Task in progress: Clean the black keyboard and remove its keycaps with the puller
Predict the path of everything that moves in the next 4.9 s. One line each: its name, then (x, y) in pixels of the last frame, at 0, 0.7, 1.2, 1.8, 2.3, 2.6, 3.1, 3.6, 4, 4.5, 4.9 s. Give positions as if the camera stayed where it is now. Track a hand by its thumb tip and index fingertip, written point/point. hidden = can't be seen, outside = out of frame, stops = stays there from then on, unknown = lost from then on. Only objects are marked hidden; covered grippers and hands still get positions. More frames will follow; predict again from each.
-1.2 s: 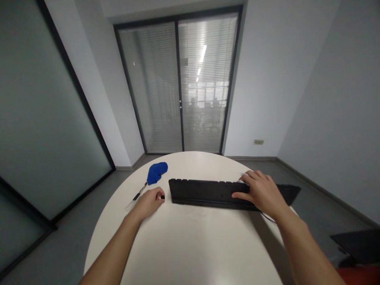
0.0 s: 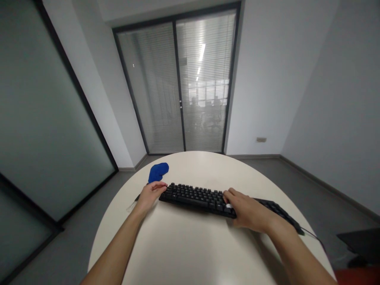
black keyboard: (224, 203) (224, 203) (221, 203) (222, 204) (223, 204) (223, 204) (229, 205) (235, 206) (235, 206) (233, 206) (223, 201)
small white wipe: (229, 206) (230, 211) (228, 208) (216, 197) (210, 200) (211, 200) (221, 201) (196, 202) (202, 207) (177, 188) (170, 187)
left hand: (168, 188)/(166, 186) (175, 197)/(176, 194) (173, 198)/(175, 195) (175, 199)/(178, 197) (176, 198)/(178, 197) (175, 201)/(177, 201) (177, 211)/(175, 187) (192, 208)/(195, 191) (202, 213)/(203, 201) (175, 189)/(177, 184) (169, 190)/(172, 186)
right hand: (238, 220)/(227, 207) (241, 222)/(229, 209) (230, 220)/(227, 207) (213, 200)/(211, 193) (206, 213)/(206, 190) (207, 217)/(206, 191) (218, 210)/(214, 193) (200, 202)/(197, 194) (205, 206)/(203, 203) (207, 212)/(208, 189) (198, 208)/(198, 187)

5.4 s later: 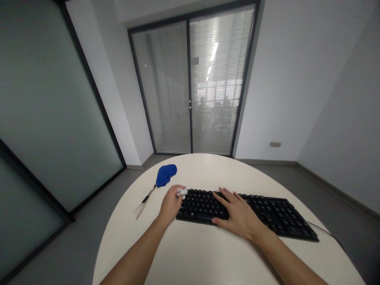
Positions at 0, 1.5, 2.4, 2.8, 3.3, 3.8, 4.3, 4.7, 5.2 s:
small white wipe: (182, 192) (181, 203) (179, 219) (185, 220) (193, 225) (202, 231) (201, 226) (199, 223) (199, 223)
left hand: (180, 194)/(185, 189) (184, 203)/(184, 202) (180, 223)/(183, 219) (186, 221)/(189, 218) (197, 227)/(199, 224) (207, 233)/(209, 229) (205, 225)/(207, 222) (204, 222)/(206, 219) (203, 221)/(205, 219)
right hand: (215, 220)/(214, 193) (217, 228)/(216, 199) unknown

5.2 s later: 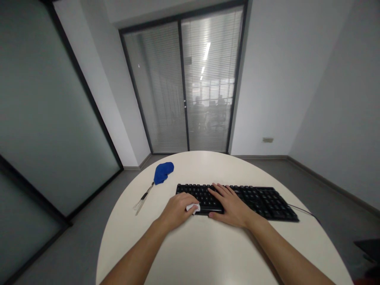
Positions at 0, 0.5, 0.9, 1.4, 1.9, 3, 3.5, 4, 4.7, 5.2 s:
small white wipe: (194, 208) (194, 208) (193, 203) (194, 204) (196, 204) (195, 208) (196, 210) (203, 211) (187, 199) (183, 192)
left hand: (197, 205)/(199, 205) (198, 206)/(201, 205) (195, 201)/(198, 200) (196, 202)/(199, 201) (199, 202)/(202, 202) (197, 207)/(200, 206) (199, 207)/(201, 207) (207, 210)/(210, 210) (188, 197)/(192, 196) (185, 193)/(189, 190)

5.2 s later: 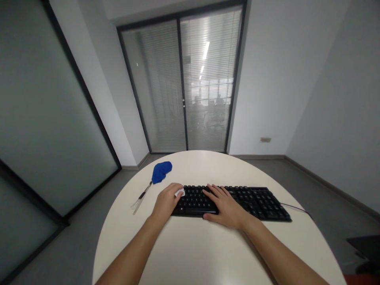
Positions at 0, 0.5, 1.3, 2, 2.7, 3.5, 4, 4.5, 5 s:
small white wipe: (180, 192) (181, 197) (180, 194) (179, 195) (187, 205) (184, 195) (181, 195) (187, 201) (189, 204)
left hand: (182, 193)/(185, 190) (183, 197)/(187, 194) (183, 193)/(185, 191) (181, 195)/(185, 193) (189, 204)/(195, 204) (186, 196)/(190, 190) (183, 196)/(186, 192) (186, 199)/(192, 196) (183, 202)/(193, 199)

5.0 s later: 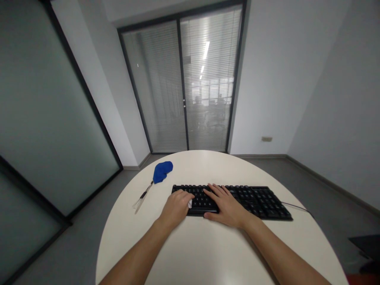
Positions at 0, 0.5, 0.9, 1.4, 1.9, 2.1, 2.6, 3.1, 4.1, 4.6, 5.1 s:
small white wipe: (190, 203) (195, 215) (184, 193) (189, 198) (192, 206) (195, 210) (202, 215) (197, 201) (193, 198) (184, 193) (188, 195)
left hand: (185, 202)/(195, 199) (191, 209)/(202, 210) (185, 193)/(189, 188) (182, 200)/(193, 192) (185, 205)/(198, 198) (187, 207)/(201, 202) (196, 210)/(210, 207) (190, 201)/(202, 195) (186, 199)/(197, 192) (178, 195)/(187, 187) (183, 195)/(191, 189)

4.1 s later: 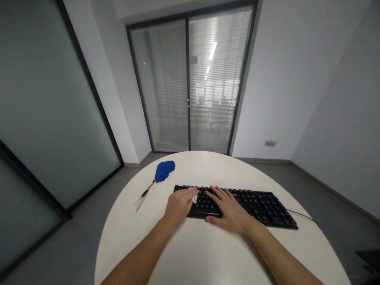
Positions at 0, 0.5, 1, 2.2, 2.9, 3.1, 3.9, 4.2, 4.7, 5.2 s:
small white wipe: (195, 199) (186, 193) (190, 196) (173, 187) (178, 191) (177, 194) (176, 199) (175, 201) (178, 207) (181, 206)
left hand: (188, 199)/(199, 193) (180, 195)/(188, 188) (184, 195)/(193, 190) (174, 185)/(177, 181) (173, 192)/(183, 187) (171, 194)/(182, 188) (173, 200)/(181, 194) (173, 203)/(180, 198) (178, 208)/(185, 204) (180, 208)/(188, 205)

